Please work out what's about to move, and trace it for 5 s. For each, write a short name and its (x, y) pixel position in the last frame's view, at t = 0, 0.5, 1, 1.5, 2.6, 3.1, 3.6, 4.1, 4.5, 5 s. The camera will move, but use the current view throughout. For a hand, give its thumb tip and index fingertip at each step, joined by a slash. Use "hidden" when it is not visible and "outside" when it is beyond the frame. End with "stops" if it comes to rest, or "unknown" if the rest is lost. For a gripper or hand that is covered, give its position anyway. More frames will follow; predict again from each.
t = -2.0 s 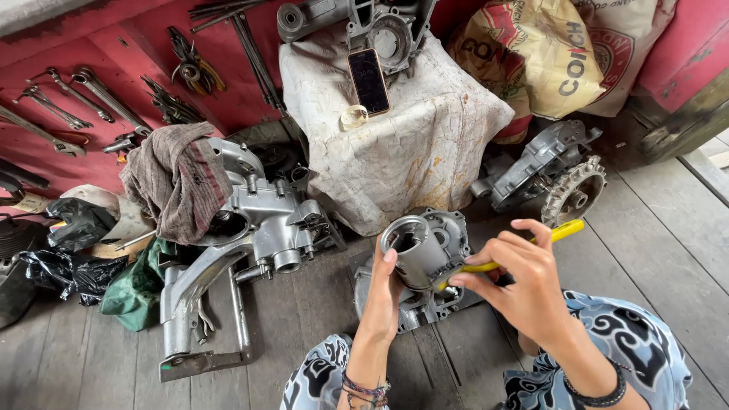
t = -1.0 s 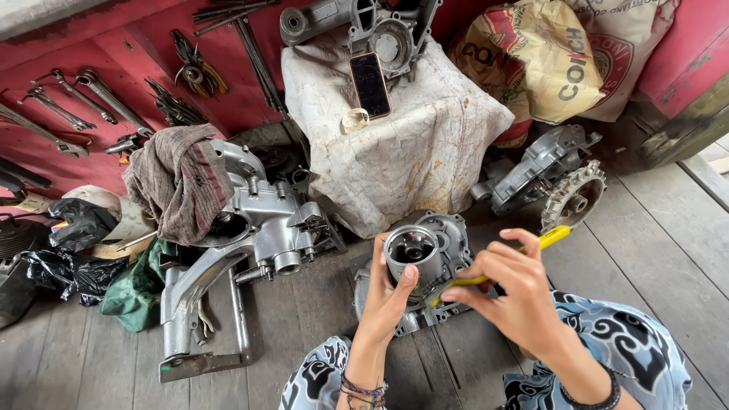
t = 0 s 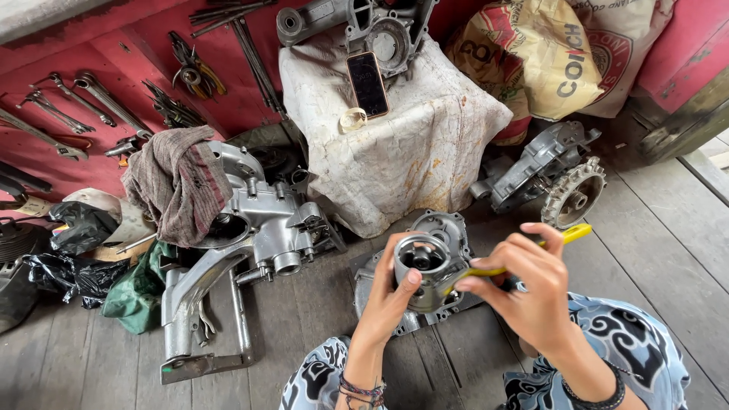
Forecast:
left hand: (424, 270)/(425, 242) (420, 267)/(424, 245) (418, 261)/(429, 246) (417, 261)/(429, 250) (409, 257)/(431, 249) stops

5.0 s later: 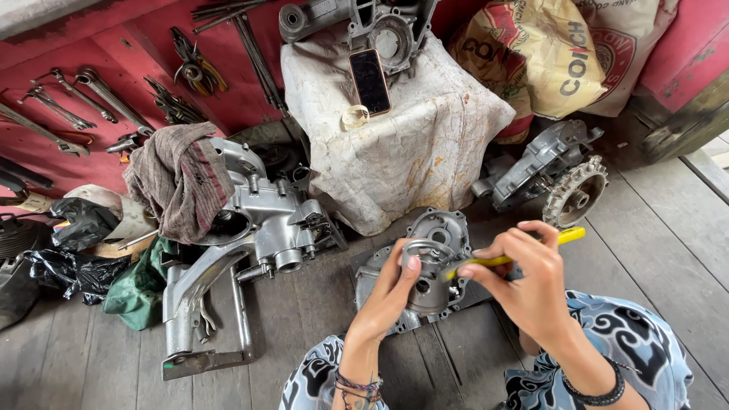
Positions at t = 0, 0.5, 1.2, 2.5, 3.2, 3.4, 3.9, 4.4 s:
silver metal piston: (427, 276) (421, 270) (413, 265) (414, 267) (415, 260) (408, 263) (421, 263) (428, 268)
yellow-handled wire brush: (514, 254) (508, 257) (492, 274) (499, 258) (511, 258) (495, 270) (482, 280) (523, 258)
left hand: (412, 258)/(430, 252) (401, 250)/(419, 237) (382, 255)/(410, 236) (390, 267)/(415, 232) (389, 258)/(405, 235) (391, 267)/(403, 248) (401, 263)/(408, 241) (416, 271)/(424, 242)
right hand: (457, 273)/(481, 266) (451, 279)/(477, 273) (442, 304)/(462, 292) (468, 278)/(472, 261) (460, 285)/(480, 270) (444, 302)/(463, 287) (429, 316)/(453, 295) (461, 285)/(485, 269)

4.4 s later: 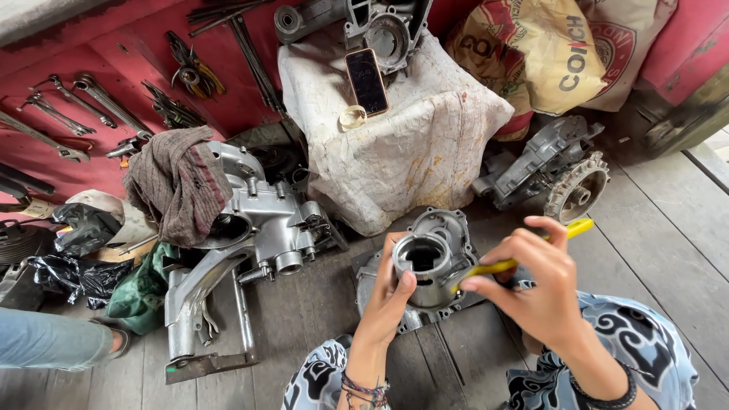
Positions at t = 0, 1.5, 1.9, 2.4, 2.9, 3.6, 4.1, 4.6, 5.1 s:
silver metal piston: (426, 269) (433, 263) (432, 266) (417, 261) (420, 265) (397, 254) (413, 247) (424, 262) (422, 267)
yellow-handled wire brush: (522, 257) (520, 261) (518, 263) (505, 271) (519, 256) (495, 271) (500, 264) (479, 243) (490, 250)
left hand: (413, 273)/(422, 243) (422, 269)/(426, 229) (432, 280)/(421, 233) (409, 272)/(407, 230) (393, 270)/(414, 234) (347, 243)/(411, 220) (365, 238)/(409, 215) (392, 261)/(421, 245) (421, 284)/(408, 259)
right hand: (460, 286)/(483, 268) (460, 287)/(484, 272) (455, 294)/(481, 275) (445, 304)/(472, 288) (459, 285)/(484, 269) (442, 306)/(467, 288) (476, 299)/(477, 248) (445, 279)/(451, 238) (472, 243)/(453, 237)

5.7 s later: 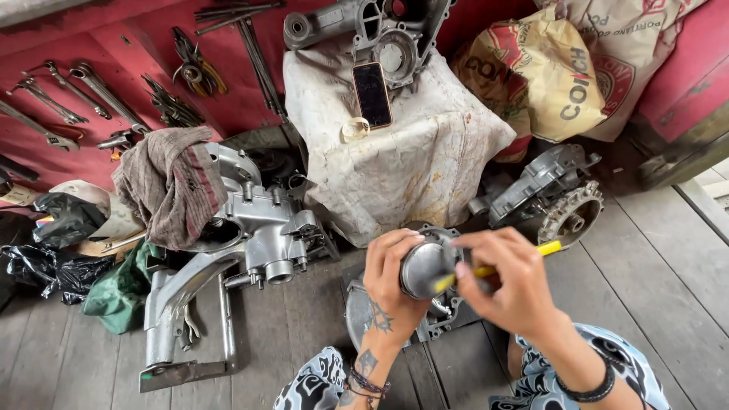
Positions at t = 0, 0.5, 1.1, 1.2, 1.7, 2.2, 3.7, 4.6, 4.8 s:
silver metal piston: (426, 266) (417, 258) (429, 265) (428, 265) (429, 264) (420, 265) (432, 284) stops
yellow-handled wire brush: (497, 266) (481, 281) (501, 264) (486, 283) (492, 274) (507, 262) (503, 255) (504, 262) (508, 251)
left hand: (442, 267)/(421, 238) (450, 265)/(412, 228) (438, 264)/(425, 234) (452, 268)/(423, 235) (448, 263)/(432, 237) (446, 270)/(427, 236) (441, 308)/(436, 224) (443, 311)/(429, 219) (444, 315)/(439, 225)
right hand: (463, 268)/(476, 271) (439, 287)/(458, 286) (456, 263)/(476, 267) (443, 293)/(461, 289) (451, 277)/(465, 281) (467, 260)/(484, 266) (474, 275)/(489, 268) (475, 289)/(493, 276) (477, 275)/(490, 262)

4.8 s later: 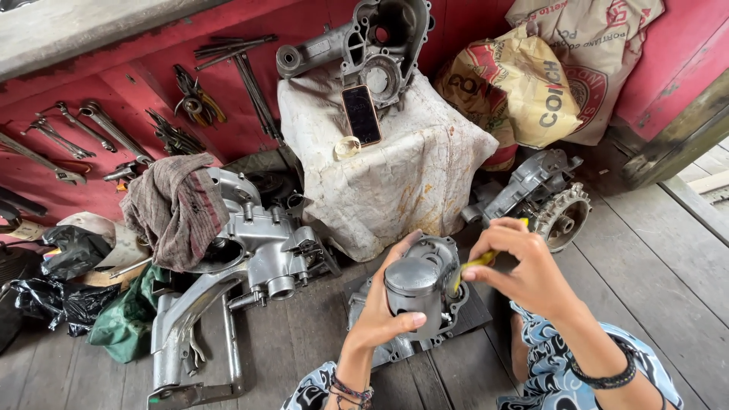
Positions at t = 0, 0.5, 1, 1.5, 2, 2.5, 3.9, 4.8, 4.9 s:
silver metal piston: (413, 294) (416, 291) (413, 283) (420, 265) (416, 271) (408, 271) (406, 280) (403, 280) (410, 283)
yellow-handled wire brush: (487, 257) (484, 265) (492, 256) (491, 256) (498, 251) (481, 265) (480, 273) (470, 277) (486, 262)
left hand: (426, 320)/(421, 235) (428, 317)/(436, 250) (435, 307)/(423, 254) (450, 295)/(405, 231) (396, 266)/(406, 232) (398, 268)/(397, 232) (407, 276)/(411, 245) (385, 260)/(411, 249) (396, 264)/(417, 248)
right hand: (460, 282)/(472, 269) (457, 295)/(468, 276) (460, 282)/(477, 269) (456, 278)/(476, 269) (466, 270)/(482, 261) (445, 292)/(468, 281) (432, 308)/(469, 292) (419, 309)/(459, 291) (432, 289)/(468, 273)

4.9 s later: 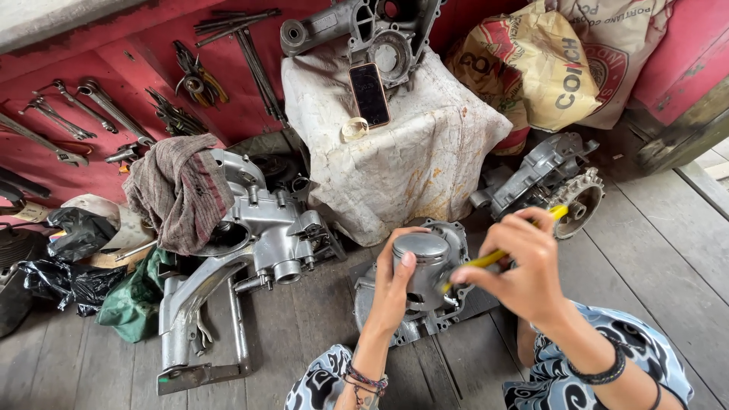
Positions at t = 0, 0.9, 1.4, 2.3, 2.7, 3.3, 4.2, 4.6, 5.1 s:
silver metal piston: (421, 270) (417, 270) (421, 274) (399, 254) stops
yellow-handled wire brush: (503, 251) (498, 254) (507, 247) (496, 248) (492, 253) (497, 247) (501, 249) (501, 251) (484, 263)
left hand: (407, 251)/(428, 234) (403, 250)/(422, 232) (421, 246)/(429, 230) (358, 242)/(393, 204) (393, 266)/(393, 211) (395, 260)/(386, 220) (402, 263)/(382, 218) (399, 264)/(388, 219) (414, 266)/(384, 220)
right hand: (445, 278)/(483, 261) (440, 281)/(477, 266) (446, 272)/(486, 259) (438, 274)/(477, 259) (431, 281)/(472, 265) (437, 271)/(477, 258) (437, 272)/(478, 262) (438, 276)/(480, 263) (425, 291)/(471, 277)

